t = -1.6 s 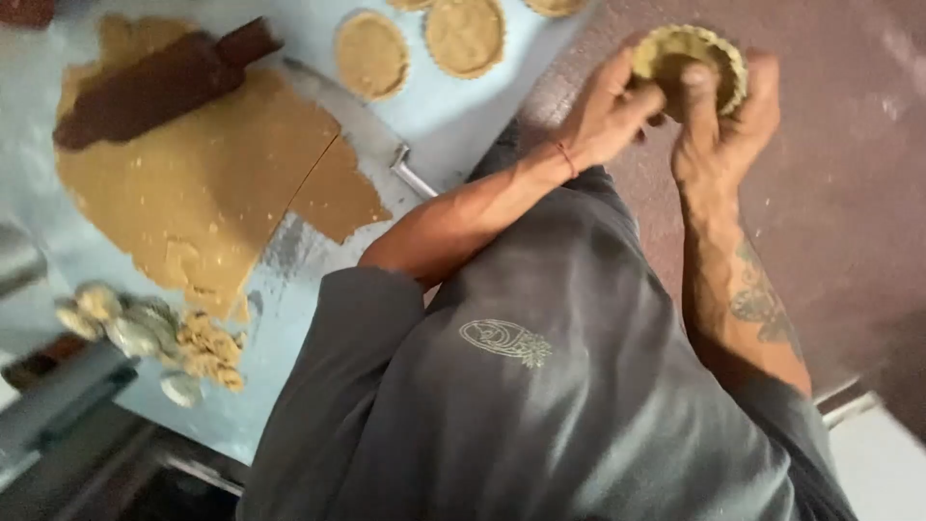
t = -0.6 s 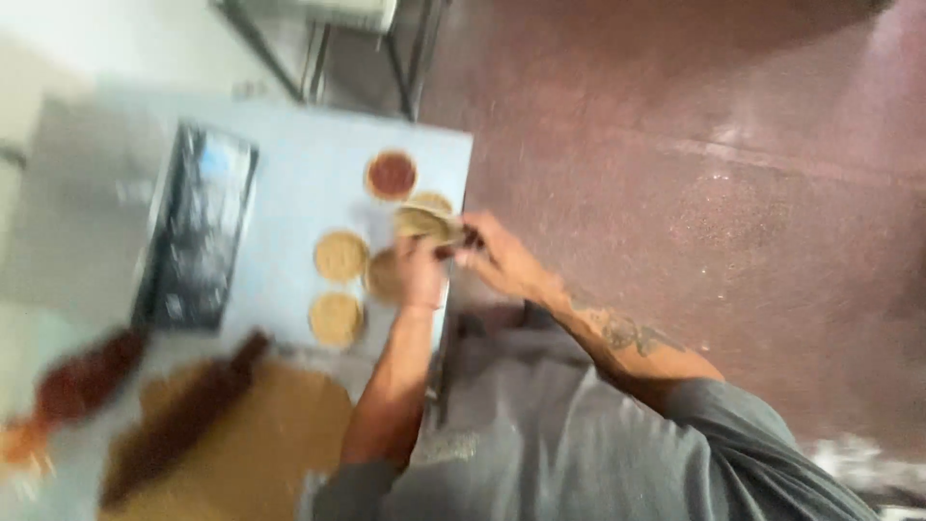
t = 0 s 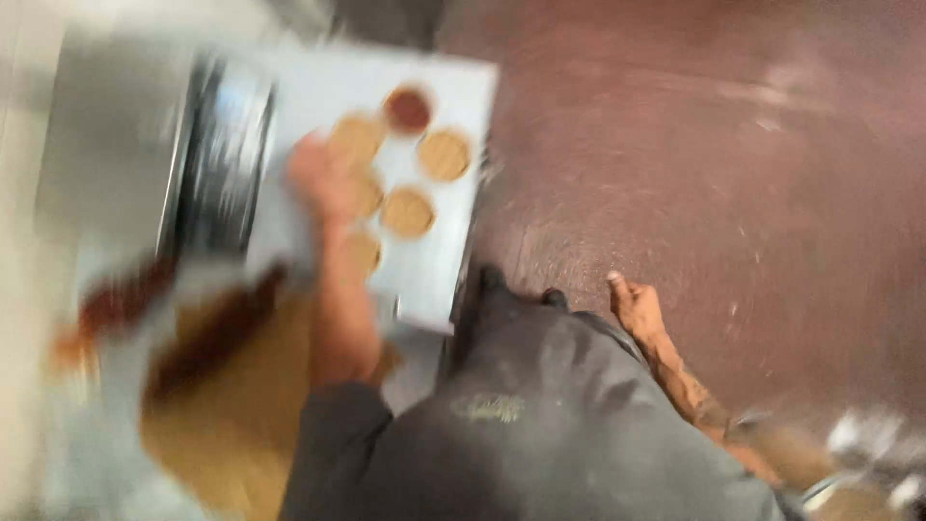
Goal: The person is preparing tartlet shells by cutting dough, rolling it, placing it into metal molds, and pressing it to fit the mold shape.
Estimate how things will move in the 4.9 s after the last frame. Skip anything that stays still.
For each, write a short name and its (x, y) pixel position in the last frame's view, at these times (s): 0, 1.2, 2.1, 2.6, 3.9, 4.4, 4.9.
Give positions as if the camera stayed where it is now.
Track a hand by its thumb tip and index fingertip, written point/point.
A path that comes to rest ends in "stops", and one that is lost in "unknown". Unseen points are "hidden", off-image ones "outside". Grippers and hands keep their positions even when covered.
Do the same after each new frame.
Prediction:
large steel knife: (388, 305) (404, 368) (311, 474) outside (360, 355) (363, 385) (363, 385)
dark wooden rolling pin: (214, 340) hidden hidden hidden hidden hidden (357, 499)
square piece of dough: hidden hidden (287, 501) (291, 510) outside outside outside
left hand: (349, 149)/(334, 146) (345, 446)/(287, 445) (346, 519)/outside outside/(299, 515) (368, 499)/(345, 479) (373, 516)/(332, 513) outside/(317, 510)
right hand: (609, 275)/(607, 309) (447, 387)/(444, 367) unknown

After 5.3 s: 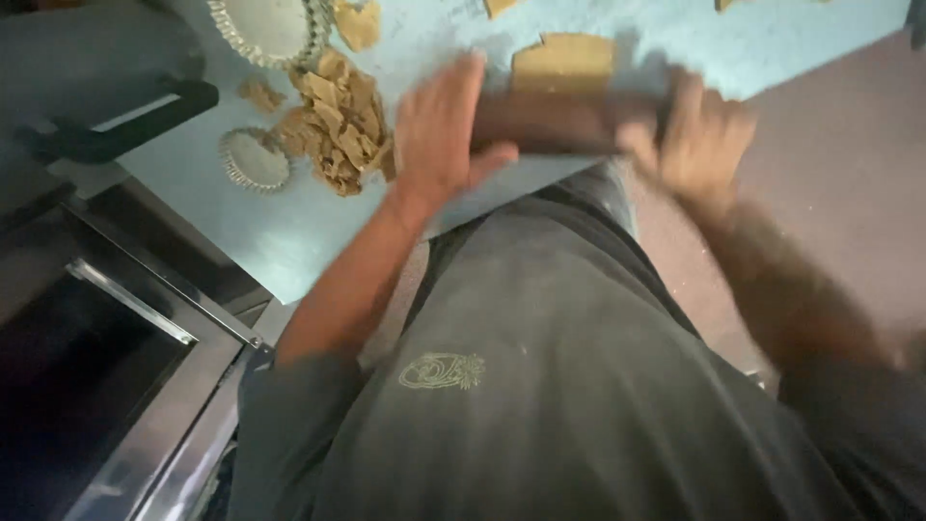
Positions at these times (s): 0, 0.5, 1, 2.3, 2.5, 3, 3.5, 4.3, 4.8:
dark wooden rolling pin: (557, 123) (578, 67) outside outside stops
square piece of dough: (564, 69) (564, 69) (586, 137) (352, 262) (407, 233) (531, 293) (632, 194) (623, 153) (722, 345)
fluted metal tartlet mold: hidden hidden hidden outside (464, 8) (600, 157) hidden hidden (702, 274)
fluted metal tartlet mold: hidden hidden hidden outside (464, 8) (600, 157) hidden hidden (702, 254)
left hand: (516, 154)/(475, 59) (530, 65)/(475, 14) (533, 55)/(565, 34) (401, 241)/(397, 236) (415, 201)/(402, 201) (502, 250)/(486, 228) (588, 138)/(572, 146) (569, 100)/(566, 98) (620, 232)/(625, 246)
right hand: (623, 129)/(664, 71) (718, 66)/(735, 89) (720, 26)/outside outside outside (640, 207)/(575, 158) (650, 135)/(663, 138) (638, 91)/(666, 85) (712, 271)/(737, 237)

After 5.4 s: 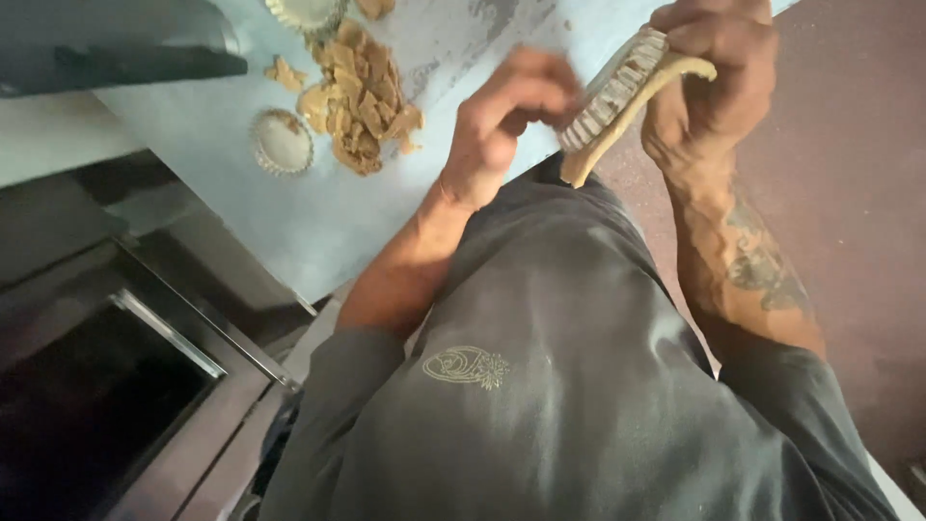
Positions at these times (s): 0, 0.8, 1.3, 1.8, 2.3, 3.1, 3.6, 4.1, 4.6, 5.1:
square piece of dough: (632, 106) (543, 158) (545, 132) (556, 89) (601, 38) (644, 128) (780, 189) (860, 249) outside outside
fluted metal tartlet mold: (619, 95) (508, 123) (512, 94) (554, 48) (582, 18) (665, 116) (810, 194) (899, 261) outside outside
fluted metal tartlet mold: (608, 85) (523, 114) (527, 84) (534, 37) outside outside stops
left hand: (542, 160)/(581, 93) (488, 184)/(582, 31) (500, 165)/outside (515, 101)/outside outside (664, 90)/(675, 63) (822, 162)/(837, 142) (900, 232)/(923, 229) outside outside
right hand: (661, 47)/(667, 46) (584, 105)/(592, 88) (572, 123)/(587, 59) (596, 36)/(593, 29) (619, 9)/(645, 2) (691, 114)/(705, 97) (809, 198)/(825, 187) (904, 252)/(903, 244) outside outside

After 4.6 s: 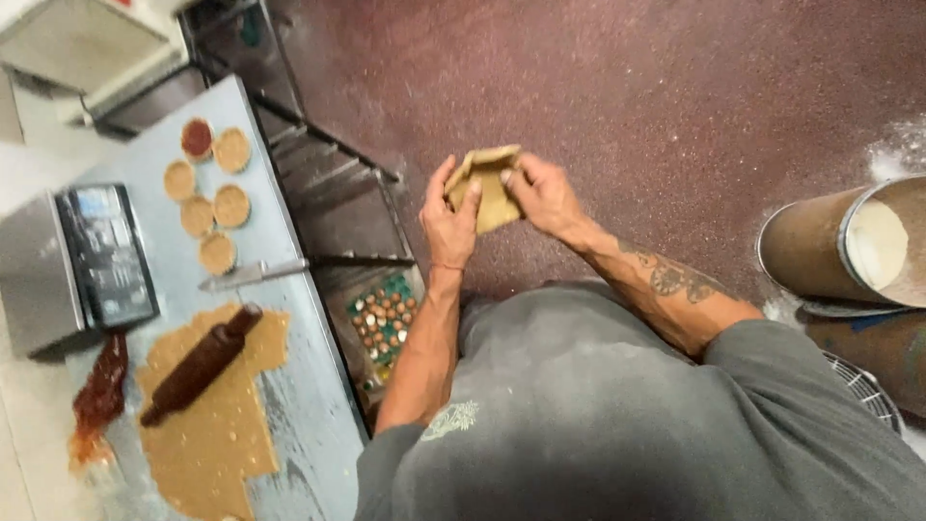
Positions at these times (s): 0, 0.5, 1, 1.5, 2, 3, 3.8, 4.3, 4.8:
square piece of dough: (489, 188) (487, 191) (489, 197) (488, 215) (504, 230) (501, 215) (479, 186) (485, 175) (485, 183)
fluted metal tartlet mold: (483, 184) (485, 191) (490, 200) (486, 211) (502, 224) (499, 212) (478, 184) (484, 174) (484, 178)
left hand: (469, 190)/(459, 167) (466, 196)/(447, 172) (469, 198)/(458, 173) (463, 200)/(465, 178) (491, 221)/(492, 196) (480, 226)/(468, 199) (453, 199)/(444, 165) (468, 200)/(442, 156) (465, 199)/(444, 151)
right hand: (506, 180)/(503, 182) (511, 188)/(492, 172) (503, 208)/(477, 195) (499, 193)/(485, 172) (513, 207)/(503, 197) (509, 204)/(507, 194) (496, 170)/(482, 144) (506, 161)/(492, 149) (504, 168)/(491, 147)

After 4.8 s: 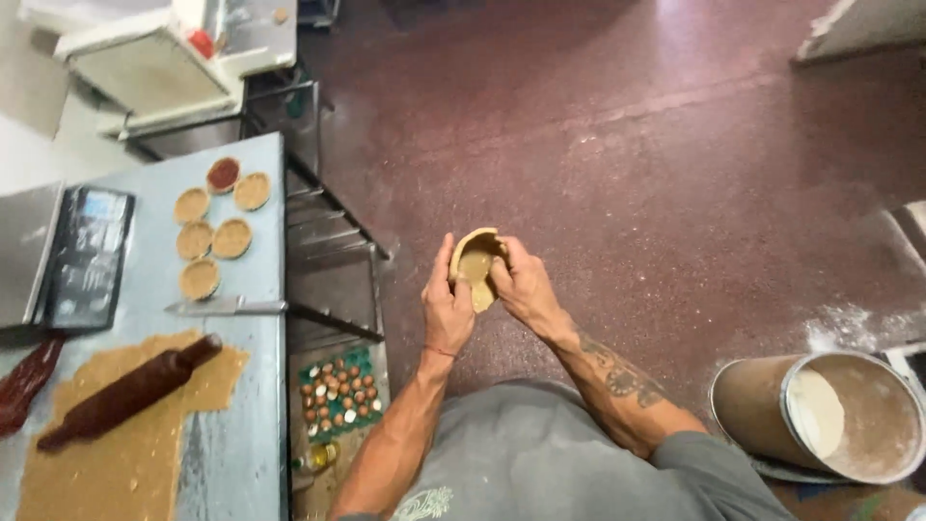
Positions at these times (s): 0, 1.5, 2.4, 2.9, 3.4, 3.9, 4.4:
square piece of dough: (477, 268) (481, 263) (486, 282) (489, 304) (489, 300) (484, 308) (487, 328)
fluted metal tartlet mold: (477, 263) (482, 260) (486, 277) (488, 296) (488, 295) (483, 302) (484, 318)
left hand: (457, 278)/(449, 233) (456, 258)/(464, 239) (465, 274)/(470, 259) (466, 294)/(475, 270) (486, 306)/(475, 280) (484, 307)/(477, 294) (482, 314)/(478, 313)
right hand: (496, 259)/(488, 240) (507, 271)/(501, 228) (505, 278)/(496, 258) (508, 298)/(505, 289) (499, 306)/(499, 288) (491, 320)/(495, 294) (498, 326)/(498, 312)

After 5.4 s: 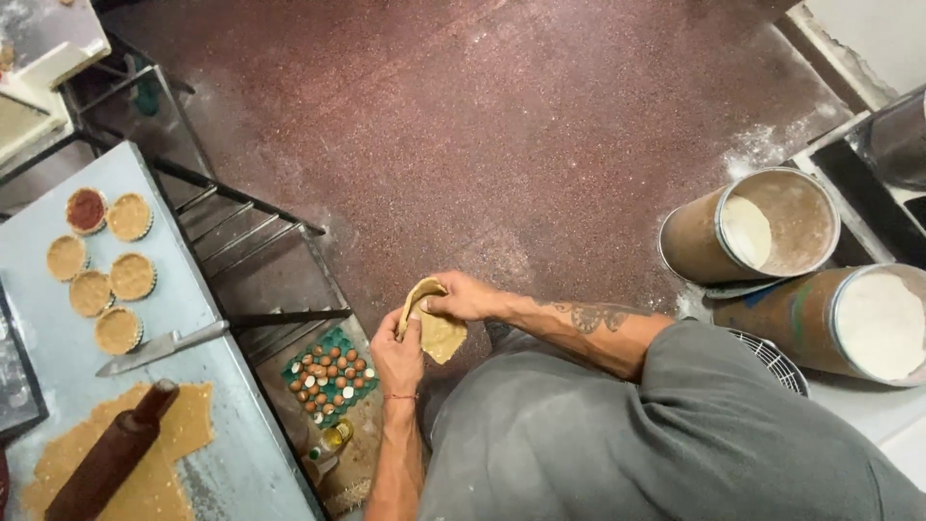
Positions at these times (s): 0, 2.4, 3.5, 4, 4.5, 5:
square piece of dough: (433, 321) (337, 443) (355, 467) (340, 460) (329, 478) (232, 270)
fluted metal tartlet mold: (425, 314) (335, 445) (347, 465) (335, 459) (328, 479) (235, 272)
left hand: (413, 315)/(411, 307) (321, 429)/(315, 418) (344, 462)/(329, 443) (346, 462)/(339, 453) (318, 479)/(313, 469) (211, 284)/(193, 254)
right hand: (421, 302)/(417, 297) (837, 300)/(802, 263) (359, 452)/(364, 440) (352, 456)/(356, 445) (325, 465)/(336, 450) (238, 252)/(261, 241)

